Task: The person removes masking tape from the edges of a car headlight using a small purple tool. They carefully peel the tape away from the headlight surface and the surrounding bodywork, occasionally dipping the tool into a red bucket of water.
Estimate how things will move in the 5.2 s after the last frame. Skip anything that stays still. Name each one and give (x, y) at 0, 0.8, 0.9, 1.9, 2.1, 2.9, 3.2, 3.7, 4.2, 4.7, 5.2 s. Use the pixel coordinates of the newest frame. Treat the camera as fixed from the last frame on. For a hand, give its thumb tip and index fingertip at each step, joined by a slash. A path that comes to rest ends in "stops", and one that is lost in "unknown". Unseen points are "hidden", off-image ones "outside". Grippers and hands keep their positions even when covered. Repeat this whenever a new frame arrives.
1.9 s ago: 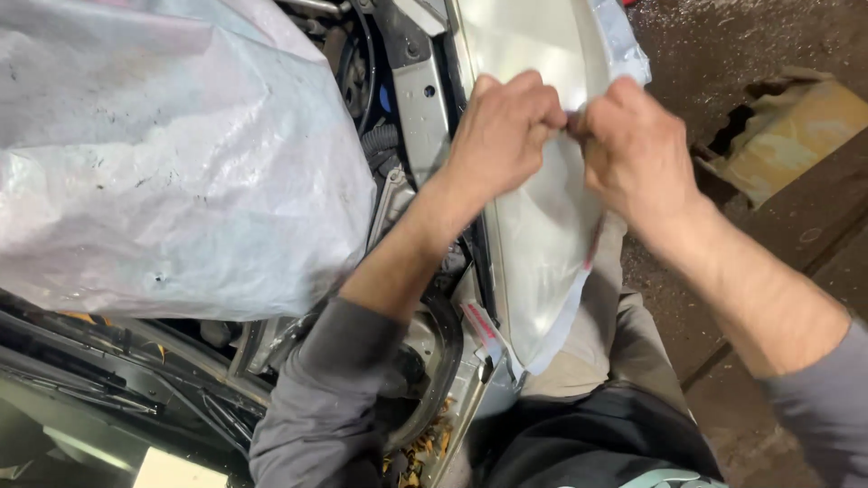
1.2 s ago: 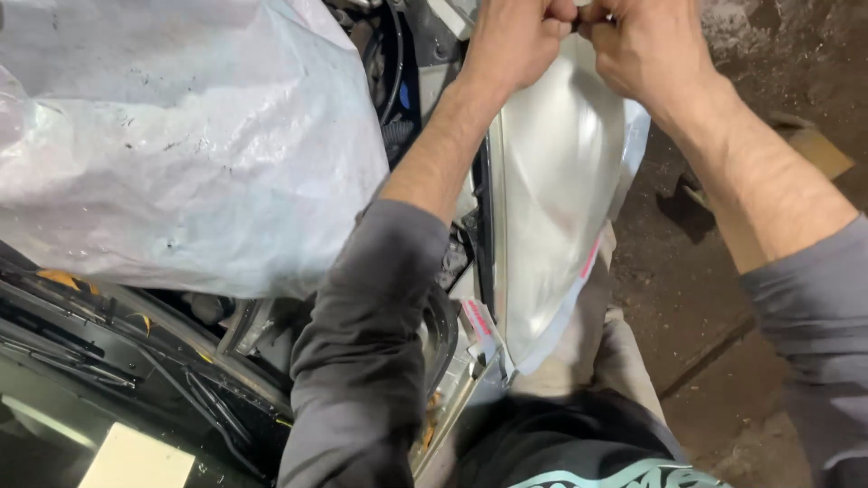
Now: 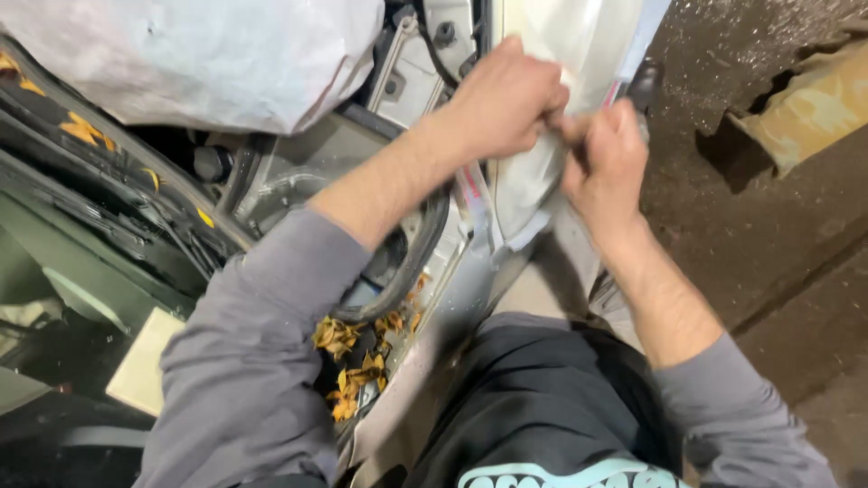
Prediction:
small purple tool: (556, 123) outside outside (592, 147) (606, 115) (545, 206) (538, 199) (532, 170) (513, 72) outside outside
left hand: (545, 122)/(542, 121) outside outside (557, 152)/(569, 148) (578, 123)/(586, 116) (519, 208)/(529, 206) (497, 211)/(516, 206) (513, 170)/(511, 174) (501, 80)/(503, 85) outside (590, 5)/outside
right hand: (568, 126)/(572, 141) outside outside (589, 156)/(589, 167) (604, 121)/(603, 132) (547, 208)/(542, 224) (540, 209)/(537, 222) (533, 177)/(539, 193) (536, 67)/(540, 84) outside (502, 1)/outside

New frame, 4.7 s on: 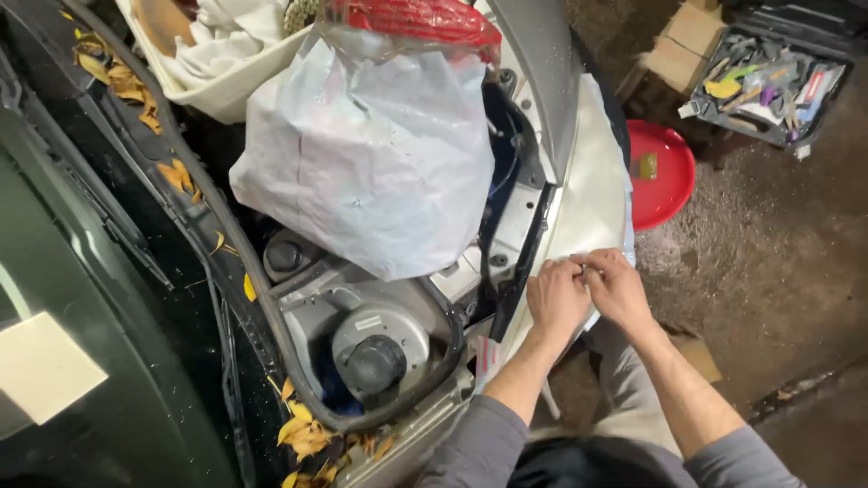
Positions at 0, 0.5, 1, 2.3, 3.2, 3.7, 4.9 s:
small purple tool: (582, 270) (563, 270) hidden (499, 386) (496, 401) (500, 396) (503, 410)
left hand: (580, 279)/(582, 277) (613, 318)/(590, 293) (503, 387)/(478, 393) (479, 408)/(485, 396) (475, 396)/(482, 386) (469, 403)/(482, 389) (466, 397)/(478, 385)
right hand: (588, 272)/(573, 262) (565, 284)/(558, 265) (545, 313)/(544, 324) (507, 377)/(507, 387) (502, 390)/(501, 404) (504, 386)/(506, 398) (510, 406)/(509, 408)

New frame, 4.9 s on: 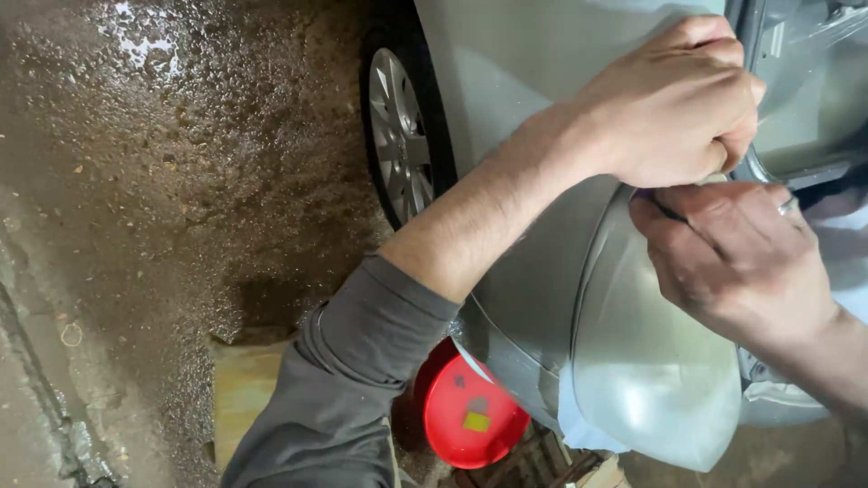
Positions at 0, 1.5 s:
small purple tool: (648, 198) (596, 335)
right hand: (652, 217)/(637, 212) (617, 397)/(603, 351)

